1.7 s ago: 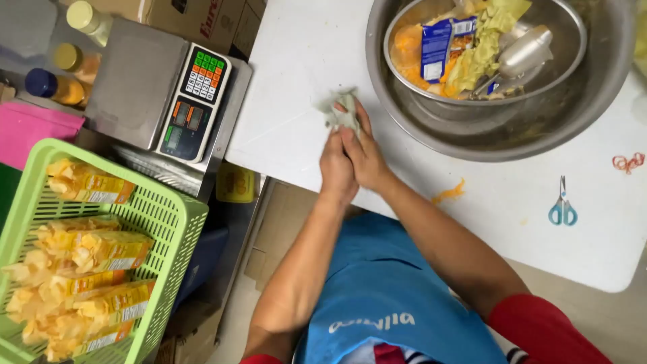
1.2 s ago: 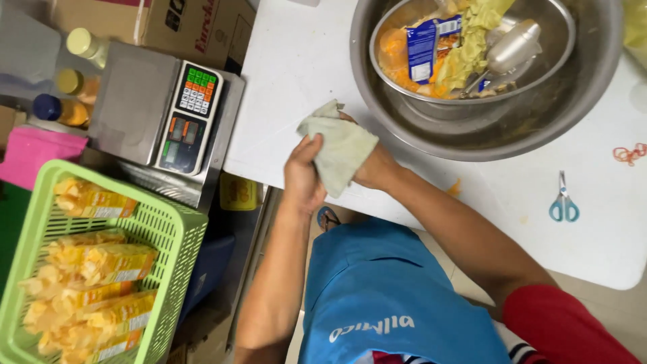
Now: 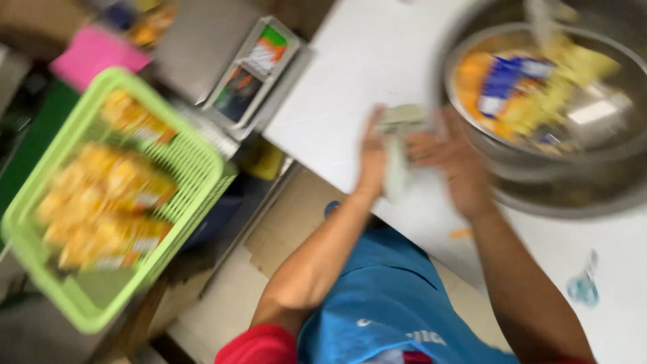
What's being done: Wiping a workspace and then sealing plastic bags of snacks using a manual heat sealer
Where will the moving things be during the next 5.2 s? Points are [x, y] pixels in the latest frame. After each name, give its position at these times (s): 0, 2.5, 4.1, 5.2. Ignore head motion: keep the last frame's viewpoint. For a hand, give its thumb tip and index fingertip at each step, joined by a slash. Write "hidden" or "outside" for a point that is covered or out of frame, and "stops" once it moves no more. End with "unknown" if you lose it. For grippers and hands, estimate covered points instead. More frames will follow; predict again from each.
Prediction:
left hand: [393, 141]/[379, 109] outside outside outside
right hand: [421, 154]/[407, 162] [75, 281]/[56, 264] [103, 287]/[109, 265] [60, 320]/[39, 310]

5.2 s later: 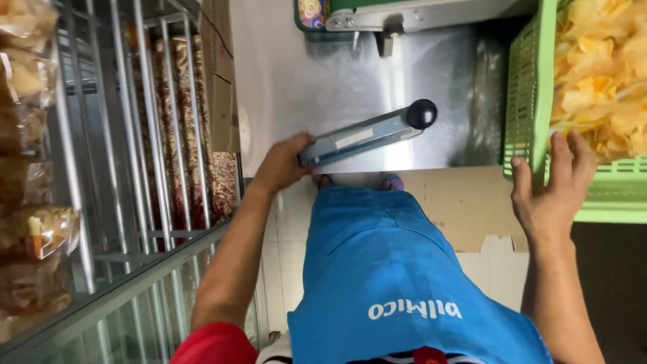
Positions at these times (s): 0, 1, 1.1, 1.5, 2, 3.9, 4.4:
blue-grey manual heat sealer: [362, 136] [365, 136] [363, 136] [362, 142] [344, 150] [356, 140] [356, 140]
yellow-labelled bag of chips: hidden hidden hidden hidden hidden [589, 36] [384, 81]
left hand: [314, 173]/[316, 143] [236, 142]/[225, 116] [270, 146]/[260, 114] [344, 153]/[337, 133] [249, 154]/[260, 162] [331, 193]/[341, 192] [384, 109]/[358, 61]
right hand: [519, 158]/[556, 136] [393, 151]/[400, 114] [393, 152]/[398, 116] [388, 158]/[393, 124] [394, 160]/[392, 126] outside [419, 79]/[420, 55]

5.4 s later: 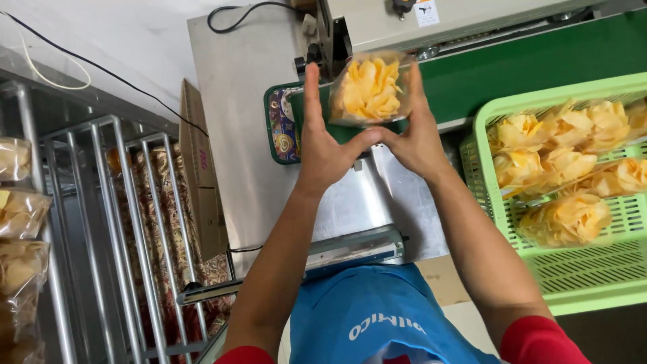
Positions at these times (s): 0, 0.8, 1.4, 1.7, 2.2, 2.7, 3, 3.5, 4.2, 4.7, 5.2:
yellow-labelled bag of chips: [370, 90] [364, 97] [356, 105] [363, 94] [364, 80] [355, 86] [354, 90] [352, 89] [352, 94] [348, 102] [353, 95]
left hand: [377, 131]/[310, 69] [387, 136]/[326, 74] [374, 139]/[311, 75] [357, 130]/[311, 80] [359, 112]/[319, 67] [352, 109]/[323, 75] [351, 110]/[322, 79] [354, 115]/[327, 84] [357, 112]/[335, 94] [348, 109]/[343, 106] [357, 106]/[347, 105]
right hand: [365, 128]/[417, 62] [349, 131]/[384, 61] [355, 137]/[383, 73] [364, 127]/[396, 74] [367, 117]/[393, 67] [365, 115]/[379, 79] [363, 116]/[376, 88] [361, 115]/[373, 85] [368, 111]/[376, 90] [362, 110]/[362, 102] [372, 104]/[378, 85]

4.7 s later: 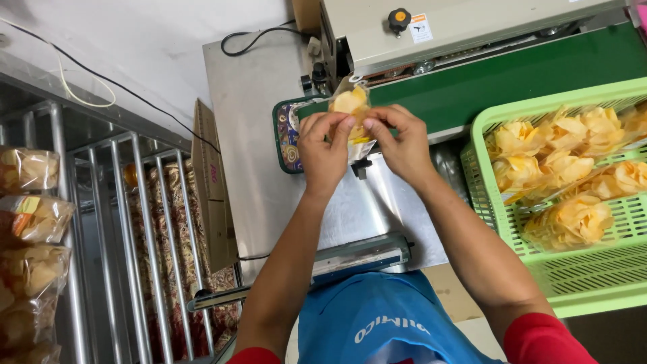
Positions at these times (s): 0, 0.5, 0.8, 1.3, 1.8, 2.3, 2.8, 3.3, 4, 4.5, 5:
yellow-labelled bag of chips: [353, 113] [357, 106] [356, 111] [364, 124] [367, 128] [367, 129] [369, 136] [367, 137] [375, 135] stops
left hand: [352, 119]/[348, 117] [361, 114]/[352, 115] [361, 128]/[352, 123] [367, 129]/[357, 128] [367, 125]/[356, 125] [363, 124]/[358, 115] [364, 123]/[363, 112] [341, 136]/[355, 104] [361, 118]/[366, 107] [368, 124]/[362, 115] [368, 120]/[363, 107]
right hand: [366, 121]/[365, 113] [374, 114]/[379, 97] [369, 126]/[373, 114] [370, 134]/[375, 123] [370, 129]/[381, 89] [376, 124]/[375, 114] [378, 118]/[376, 108] [375, 127]/[373, 125] [380, 117]/[378, 115] [388, 118]/[385, 114] [388, 118]/[391, 114]

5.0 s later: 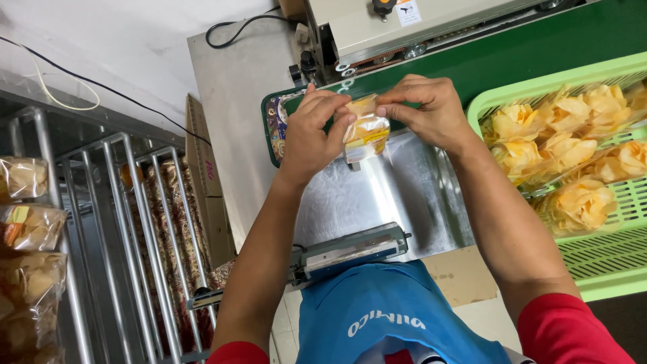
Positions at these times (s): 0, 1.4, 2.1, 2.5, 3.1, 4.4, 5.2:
yellow-labelled bag of chips: [365, 127] [349, 210] [323, 223] [320, 230] [320, 231] [318, 212] [322, 216]
left hand: [354, 113]/[349, 100] [333, 211]/[337, 214] [325, 256]/[324, 256] [324, 269]/[325, 266] [326, 287]/[323, 276] [337, 283]/[336, 267] [352, 285]/[339, 264]
right hand: [376, 110]/[378, 106] [365, 199]/[359, 201] [348, 258]/[342, 253] [343, 270]/[338, 263] [343, 269]/[339, 262] [271, 277]/[266, 258] [374, 245]/[378, 243]

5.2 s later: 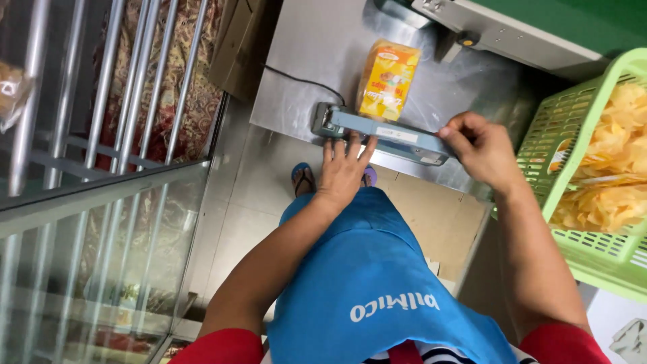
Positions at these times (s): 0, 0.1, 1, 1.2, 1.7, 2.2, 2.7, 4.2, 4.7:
blue-grey manual heat sealer: [384, 134] [384, 135] [383, 136] [382, 134] [382, 134] [381, 133] [382, 132] [370, 138] [377, 132]
left hand: [363, 170]/[374, 139] [361, 169]/[373, 138] [359, 159]/[374, 137] [357, 158]/[374, 137] [356, 155]/[373, 136] [356, 155]/[373, 136] [358, 156]/[374, 136] [352, 154]/[357, 140] [348, 155]/[354, 145]
right hand: [440, 131]/[442, 132] [438, 133]/[441, 133] [439, 129]/[430, 126] [441, 130]/[432, 128] [442, 130]/[433, 129] [444, 129]/[435, 130] [448, 128]/[437, 131] [260, 108]/[240, 74] [379, 144]/[386, 130]

